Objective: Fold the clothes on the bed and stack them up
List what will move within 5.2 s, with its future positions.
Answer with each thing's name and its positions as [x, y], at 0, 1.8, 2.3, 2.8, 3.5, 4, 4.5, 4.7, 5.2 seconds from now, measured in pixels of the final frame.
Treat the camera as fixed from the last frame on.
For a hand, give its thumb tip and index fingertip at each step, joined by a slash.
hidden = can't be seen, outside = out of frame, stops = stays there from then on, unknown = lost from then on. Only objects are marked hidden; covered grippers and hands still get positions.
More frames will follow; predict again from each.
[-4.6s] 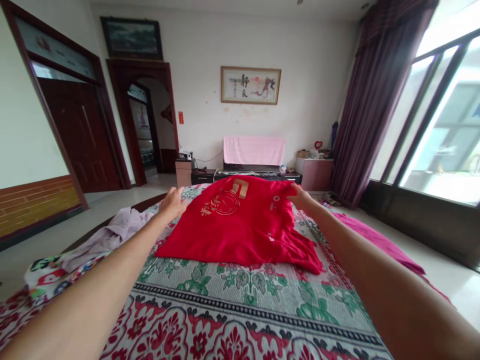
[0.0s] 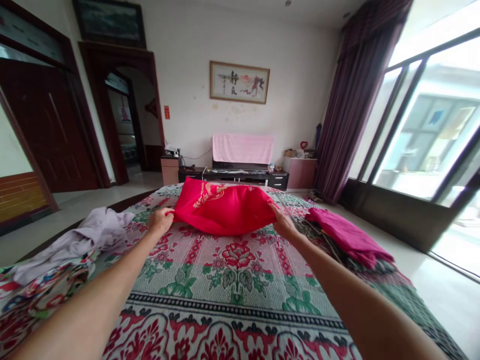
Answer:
red printed T-shirt: [227, 208] [229, 242] [230, 242] [231, 243] [232, 245] [232, 245] [233, 242] stops
left hand: [171, 213]/[174, 211] [146, 245]/[138, 258] [150, 249]/[149, 250] [147, 257]/[128, 268] [132, 263]/[130, 265] [129, 270]/[135, 264] unknown
right hand: [277, 220]/[269, 204] [306, 252]/[320, 274] [305, 243]/[297, 241] [308, 243]/[302, 242] [301, 263]/[299, 262] [315, 303]/[318, 294] [325, 283]/[320, 285] [319, 275]/[312, 273] [307, 259]/[304, 257]

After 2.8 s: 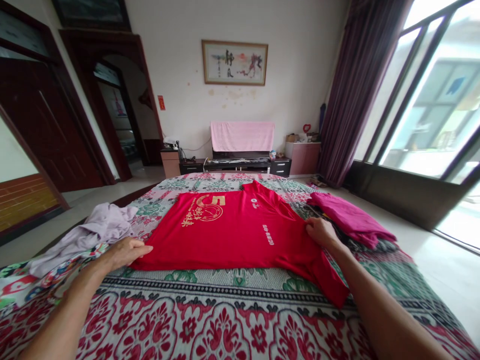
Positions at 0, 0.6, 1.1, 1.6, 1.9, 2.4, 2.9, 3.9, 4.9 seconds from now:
red printed T-shirt: [233, 231] [233, 233] [233, 233] [234, 230] [232, 231] [234, 228] [232, 217] stops
left hand: [152, 248]/[135, 258] [138, 254]/[137, 256] [136, 261]/[142, 255] unknown
right hand: [309, 227]/[303, 227] [302, 246]/[300, 245] [315, 283]/[318, 275] [325, 264]/[320, 266] [319, 257]/[312, 256] [308, 242]/[305, 241] [293, 202]/[294, 203] [300, 229]/[300, 228] [302, 227]/[301, 223]

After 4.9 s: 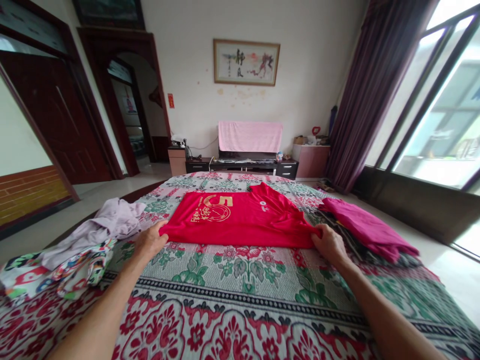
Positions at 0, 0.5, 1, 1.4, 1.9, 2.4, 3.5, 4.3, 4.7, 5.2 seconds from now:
red printed T-shirt: [241, 219] [241, 225] [244, 239] stops
left hand: [164, 233]/[165, 222] [154, 236]/[163, 226] [160, 237]/[158, 239] [169, 239]/[173, 232] [159, 233]/[163, 232] [160, 231]/[165, 228] [164, 234]/[166, 231] [161, 235]/[158, 240] [152, 233]/[154, 238] [161, 231]/[161, 232]
right hand: [314, 233]/[313, 230] [329, 244]/[322, 239] unknown

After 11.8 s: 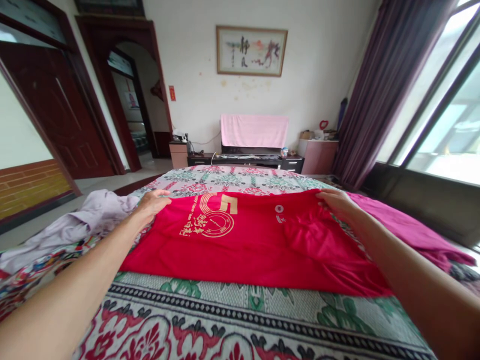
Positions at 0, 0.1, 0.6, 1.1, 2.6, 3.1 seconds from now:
red printed T-shirt: [249, 240] [251, 245] [250, 249] [249, 251] [250, 239] [252, 245]
right hand: [316, 198]/[315, 197] [329, 209]/[329, 210] [304, 207]/[298, 202] [302, 208]/[297, 207] [295, 169]/[293, 168] [321, 196]/[313, 196]

